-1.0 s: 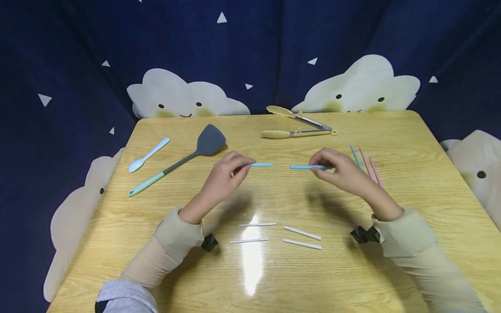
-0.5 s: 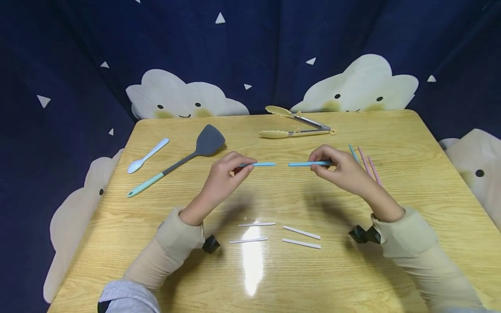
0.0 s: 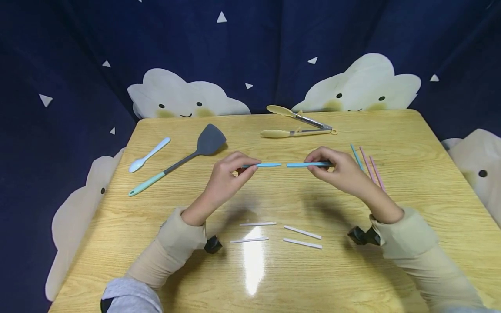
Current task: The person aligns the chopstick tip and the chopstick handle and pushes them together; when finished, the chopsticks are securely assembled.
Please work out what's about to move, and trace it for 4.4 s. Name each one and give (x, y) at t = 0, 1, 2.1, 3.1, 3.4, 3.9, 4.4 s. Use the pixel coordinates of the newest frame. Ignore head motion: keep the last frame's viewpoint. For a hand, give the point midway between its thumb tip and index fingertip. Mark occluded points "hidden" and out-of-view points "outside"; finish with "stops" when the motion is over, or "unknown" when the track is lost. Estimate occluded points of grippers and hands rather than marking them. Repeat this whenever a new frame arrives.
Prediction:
blue chopstick tip: (263, 165) (264, 167) (264, 167) (265, 165) (280, 152) (335, 138) (349, 143)
blue chopstick handle: (308, 164) (303, 166) (301, 166) (302, 167) (317, 163) (350, 161) (360, 169)
left hand: (261, 166) (263, 168) (265, 169) (265, 166) (252, 152) (251, 161) (251, 173)
right hand: (310, 166) (304, 168) (301, 168) (303, 167) (321, 164) (354, 164) (362, 172)

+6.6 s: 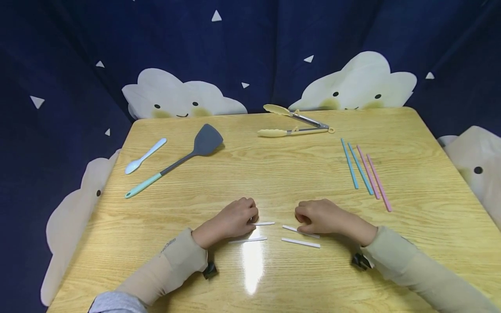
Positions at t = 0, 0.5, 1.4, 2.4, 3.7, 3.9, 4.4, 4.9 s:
white chopstick tip: (258, 223) (258, 222) (252, 186) (254, 165) (260, 168) stops
white chopstick handle: (297, 230) (296, 230) (302, 186) (306, 163) (300, 165) stops
left hand: (256, 225) (256, 221) (251, 188) (251, 165) (260, 170) stops
right hand: (303, 227) (301, 229) (306, 186) (308, 163) (303, 165) stops

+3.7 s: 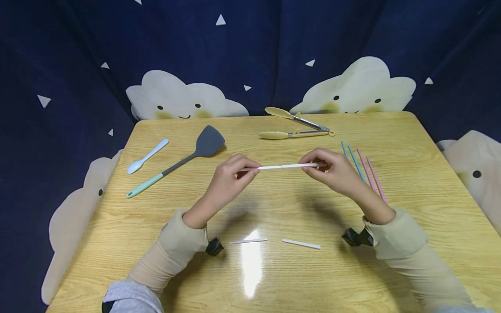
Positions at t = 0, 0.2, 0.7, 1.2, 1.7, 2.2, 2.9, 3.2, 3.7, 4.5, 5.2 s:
white chopstick tip: (262, 168) (263, 168) (265, 168) (266, 169) (264, 166) (266, 165) (322, 143) (337, 149) stops
white chopstick handle: (301, 165) (301, 165) (302, 167) (301, 168) (299, 164) (301, 166) (337, 166) (345, 173) (345, 172) (346, 178) (346, 178)
left hand: (261, 170) (262, 170) (264, 170) (265, 171) (262, 169) (260, 168) (250, 175) (251, 190) (254, 209) (255, 238) (251, 236)
right hand: (304, 166) (304, 166) (304, 168) (303, 169) (301, 167) (309, 166) (340, 170) (349, 174) (348, 176) (301, 220) (305, 239)

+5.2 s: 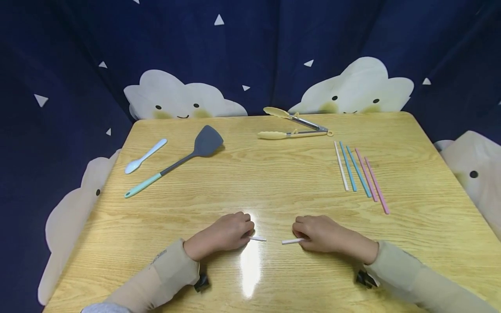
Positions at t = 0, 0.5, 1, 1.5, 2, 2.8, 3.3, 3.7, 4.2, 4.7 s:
white chopstick tip: (253, 238) (253, 213) (248, 177) (254, 164) (257, 164) stops
white chopstick handle: (298, 240) (301, 205) (306, 173) (304, 164) (302, 161) (298, 161) stops
left hand: (249, 236) (249, 215) (250, 176) (253, 165) (256, 165) stops
right hand: (303, 239) (303, 207) (308, 174) (307, 165) (303, 162) (299, 163) stops

